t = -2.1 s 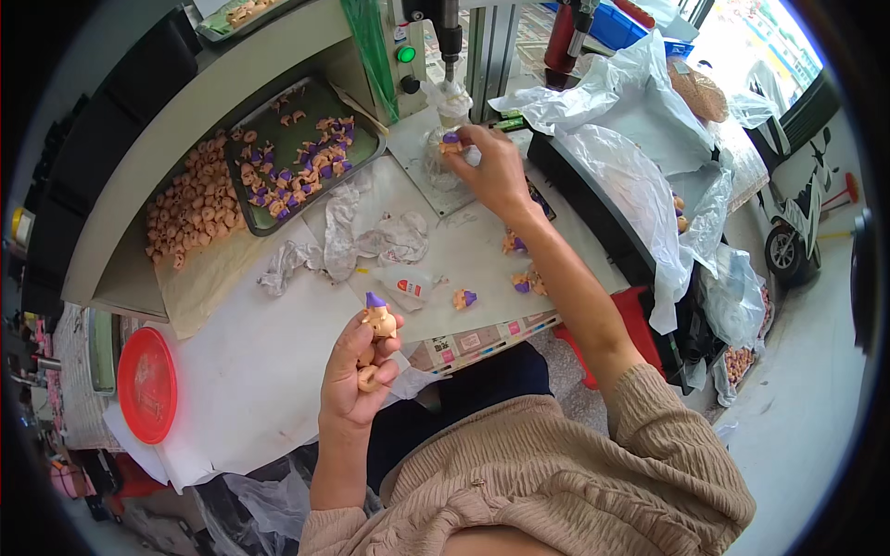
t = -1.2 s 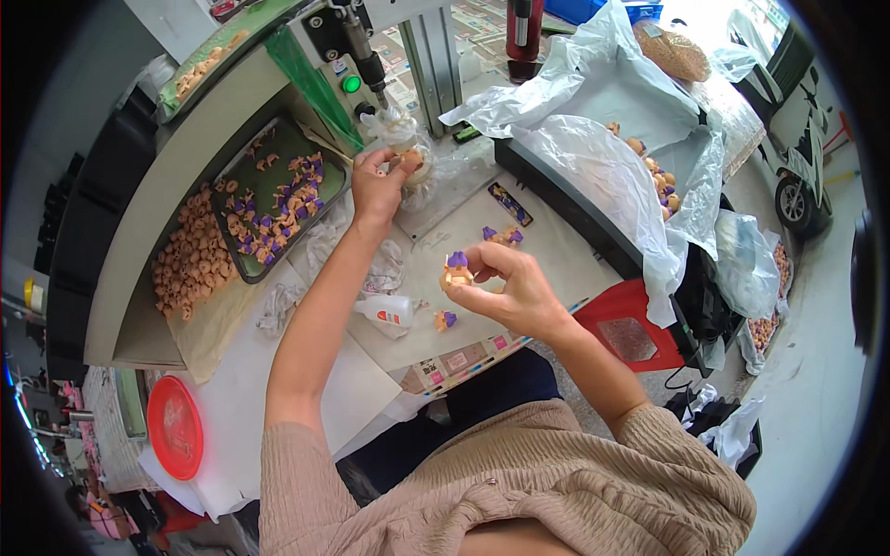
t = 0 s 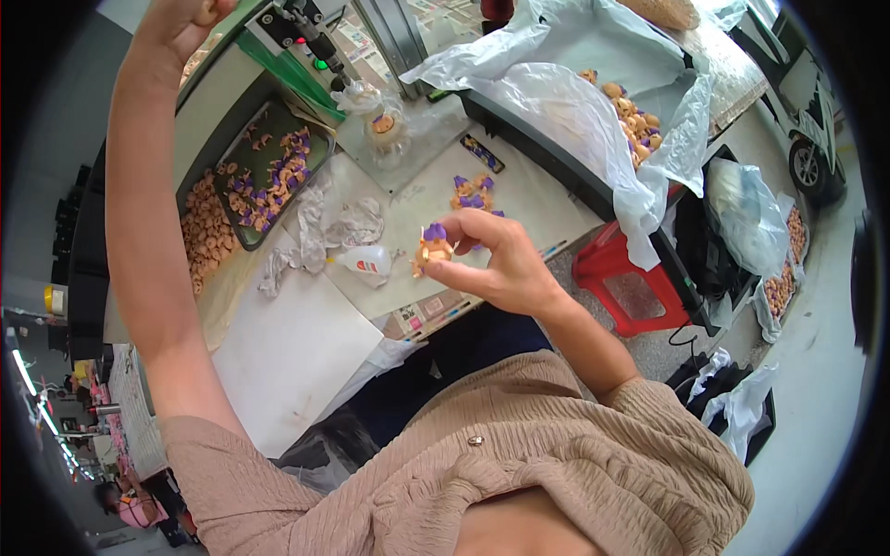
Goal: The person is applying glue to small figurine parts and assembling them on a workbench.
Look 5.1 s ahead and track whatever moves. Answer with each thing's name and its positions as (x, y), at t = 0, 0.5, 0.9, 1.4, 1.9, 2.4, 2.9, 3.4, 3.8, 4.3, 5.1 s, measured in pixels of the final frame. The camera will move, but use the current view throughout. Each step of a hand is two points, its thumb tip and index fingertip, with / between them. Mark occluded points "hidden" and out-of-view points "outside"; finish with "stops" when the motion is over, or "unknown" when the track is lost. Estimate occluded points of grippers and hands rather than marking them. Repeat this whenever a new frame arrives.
white press lever: hidden (404, 48) (370, 28) stops
purple and peach figurine body: (434, 236) (460, 272) (439, 319) (365, 336) (307, 343) (337, 281) (412, 273) (446, 235) (415, 233) hidden hidden
peach figurine head: (435, 254) (448, 287) (424, 331) (348, 358) (325, 343) (114, 124) hidden hidden hidden hidden hidden
peach figurine head: hidden hidden hidden hidden hidden hidden hidden (260, 240) (362, 326) (338, 321) (305, 315)
peach figurine head: hidden hidden hidden (326, 391) hidden hidden hidden (266, 269) (363, 370) (340, 357) (308, 343)
left hand: outside (344, 59)/outside (413, 324)/(428, 286) (350, 380)/(346, 340) (312, 337)/(352, 346) (118, 119)/(122, 109) (204, 6)/outside (246, 215)/(259, 210) (348, 326)/(373, 299) (324, 329)/(334, 303) (292, 321)/(304, 301)
right hand: (430, 270)/(432, 243) (450, 307)/(441, 266) (432, 342)/(417, 306) (353, 359)/(382, 354) (298, 336)/(319, 348) (332, 279)/(366, 301) (408, 270)/(421, 284) (440, 252)/(444, 236) (420, 240)/(408, 219) (363, 268)/(352, 240) (310, 283)/(303, 258)

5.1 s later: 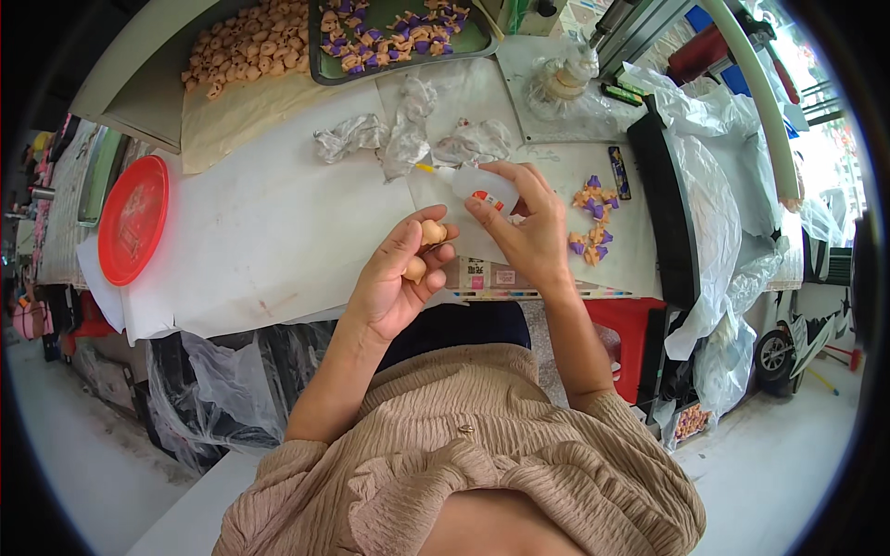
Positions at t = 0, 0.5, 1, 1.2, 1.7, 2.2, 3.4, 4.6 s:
white glue bottle with yellow nozzle: (483, 190) (507, 194) (503, 192) (499, 193) (503, 206) (525, 219) (543, 226) (516, 250)
peach figurine head: (432, 232) (391, 188) (390, 207) (385, 211) hidden hidden (418, 227) (437, 240)
peach figurine head: (414, 268) (387, 222) (382, 225) (373, 229) hidden hidden (394, 279) (413, 286)
crumpled stained white rag: (410, 128) (410, 128) (425, 139) (423, 142) (424, 147) (404, 142) (409, 156) (409, 156)
left hand: (413, 230)/(436, 211) (389, 183)/(393, 173) (393, 183)/(401, 189) (387, 186)/(392, 194) (407, 187)/(405, 195) (393, 177)/(390, 190) (404, 234)/(420, 206) (426, 246)/(437, 220)
right hand: (474, 202)/(487, 168) (493, 199)/(514, 165) (485, 196)/(506, 164) (484, 195)/(502, 164) (486, 213)/(501, 181) (517, 230)/(544, 196) (539, 238)/(557, 200) (504, 261)/(528, 227)

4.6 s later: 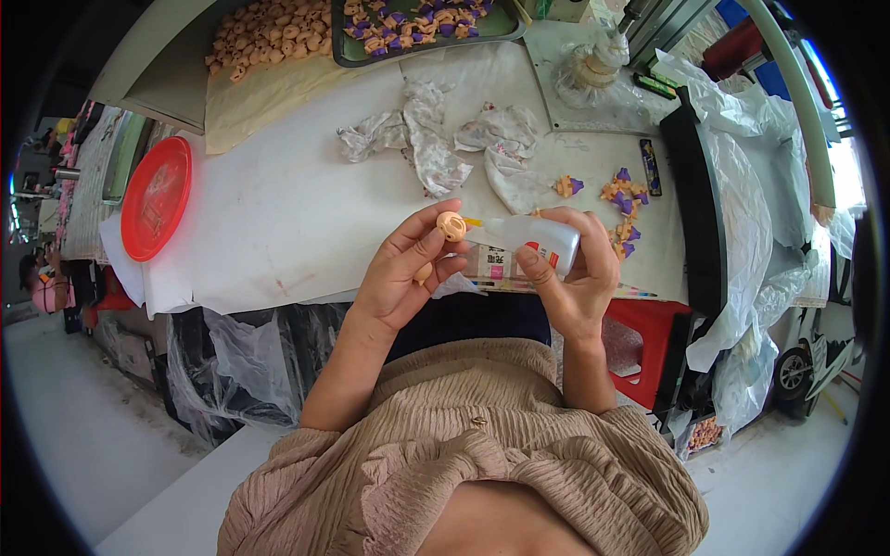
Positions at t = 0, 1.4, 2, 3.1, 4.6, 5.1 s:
white glue bottle with yellow nozzle: (537, 242) (537, 254) (548, 254) (548, 257) (467, 201) (467, 201)
purple and peach figurine body: (567, 185) (567, 185) (567, 185) (567, 185) (567, 185) (543, 221)
peach figurine head: (451, 225) (454, 228) (455, 229) hidden (429, 244) (469, 255)
peach figurine head: (423, 272) (423, 274) (424, 274) hidden (404, 291) hidden
right hand: (518, 252)/(547, 217) (515, 266)/(545, 229) (526, 263)/(557, 229) (529, 266)/(559, 232) (510, 215)/(525, 177) (547, 234)/(552, 212)

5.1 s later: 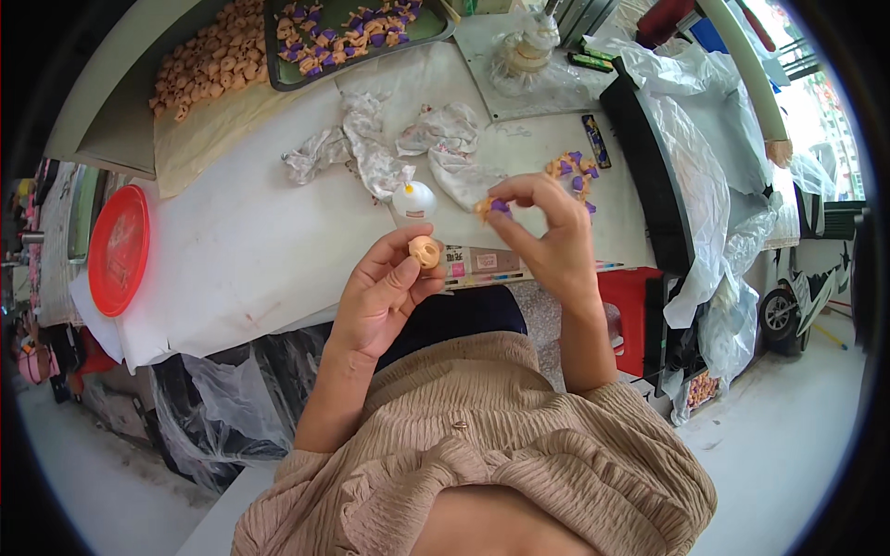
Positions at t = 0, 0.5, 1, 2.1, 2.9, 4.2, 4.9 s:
purple and peach figurine body: (492, 207) (462, 261) (464, 245) (303, 186) (273, 186) (562, 42) (558, 47)
peach figurine head: (424, 252) (439, 265) (431, 257) (279, 231) (258, 220) (569, 53) (560, 57)
left hand: (409, 259)/(423, 229) (434, 270)/(439, 242) (426, 265)/(427, 242) (260, 244)/(277, 204) (249, 228)/(263, 193) (573, 52)/(559, 41) (562, 58)/(544, 44)
right hand: (497, 218)/(498, 196) (471, 268)/(463, 243) (462, 258)/(447, 229) unknown

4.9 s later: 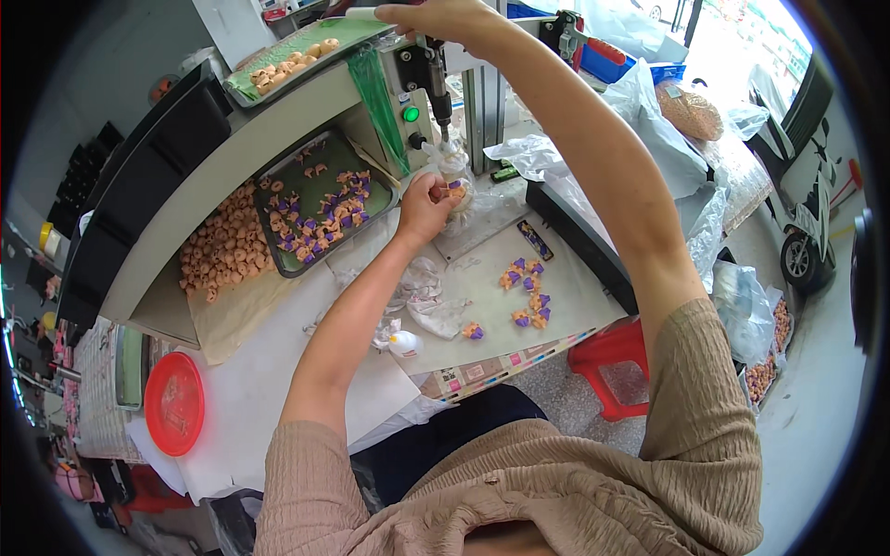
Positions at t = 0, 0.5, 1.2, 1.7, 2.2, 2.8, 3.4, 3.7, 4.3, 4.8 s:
white glue bottle with yellow nozzle: (402, 343) (402, 343) (402, 343) (402, 343) (402, 343) (402, 343) (402, 343) (402, 343) (397, 346) (439, 353)
peach figurine head: hidden hidden hidden hidden hidden hidden (302, 318) (317, 337) (344, 387) (371, 371)
left hand: (457, 199)/(440, 196) (438, 213)/(430, 198) (333, 293)/(332, 288) (336, 284)/(336, 280) (335, 286)/(334, 283) (333, 289)/(332, 284) (300, 313)/(301, 294) (301, 341)/(313, 324) (331, 390)/(338, 370) (364, 379)/(364, 358)
right hand: (383, 14)/outside (523, 145)/(522, 110) (542, 114)/(554, 113) (586, 132)/(580, 117) (574, 135)/(565, 117) (577, 122)/(572, 108) (593, 209)/(590, 195) (458, 353)/(448, 312) (385, 365)/(383, 335) (409, 368)/(418, 341)

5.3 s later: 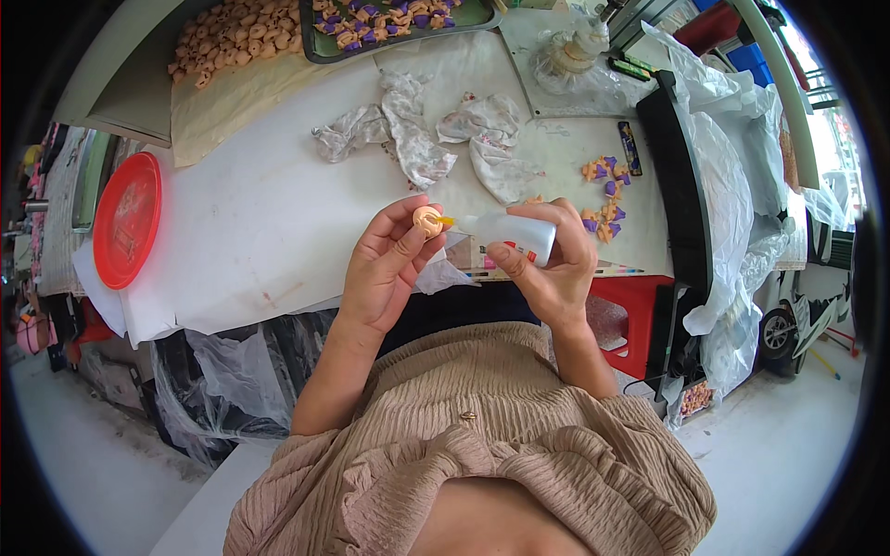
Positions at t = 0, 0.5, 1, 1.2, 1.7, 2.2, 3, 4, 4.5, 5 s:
white glue bottle with yellow nozzle: (515, 236) (523, 241) (527, 248) (521, 248) (518, 249) (527, 251) (521, 208) (506, 192) stops
peach figurine head: (427, 221) (427, 223) (431, 224) (431, 225) (433, 225) (434, 226) (437, 224) (472, 240) (490, 241) (515, 239)
purple and peach figurine body: (594, 170) (594, 170) (594, 170) (594, 170) (594, 170) (594, 170) (594, 170) (623, 184) (614, 179) (544, 239)
left hand: (418, 229)/(423, 199) (418, 231)/(423, 200) (426, 239)/(424, 206) (426, 240)/(425, 205) (428, 240)/(426, 205) (430, 240)/(429, 207) (431, 235)/(432, 204) (463, 250)/(467, 216) (480, 253)/(487, 220) (506, 245)/(513, 210)
right hand: (487, 250)/(515, 213) (498, 249)/(524, 217) (499, 256)/(528, 223) (494, 257)/(523, 225) (492, 259)/(519, 227) (502, 261)/(529, 228) (512, 220)/(534, 196) (630, 193)/(631, 180) (614, 189)/(614, 175) (547, 245)/(552, 223)

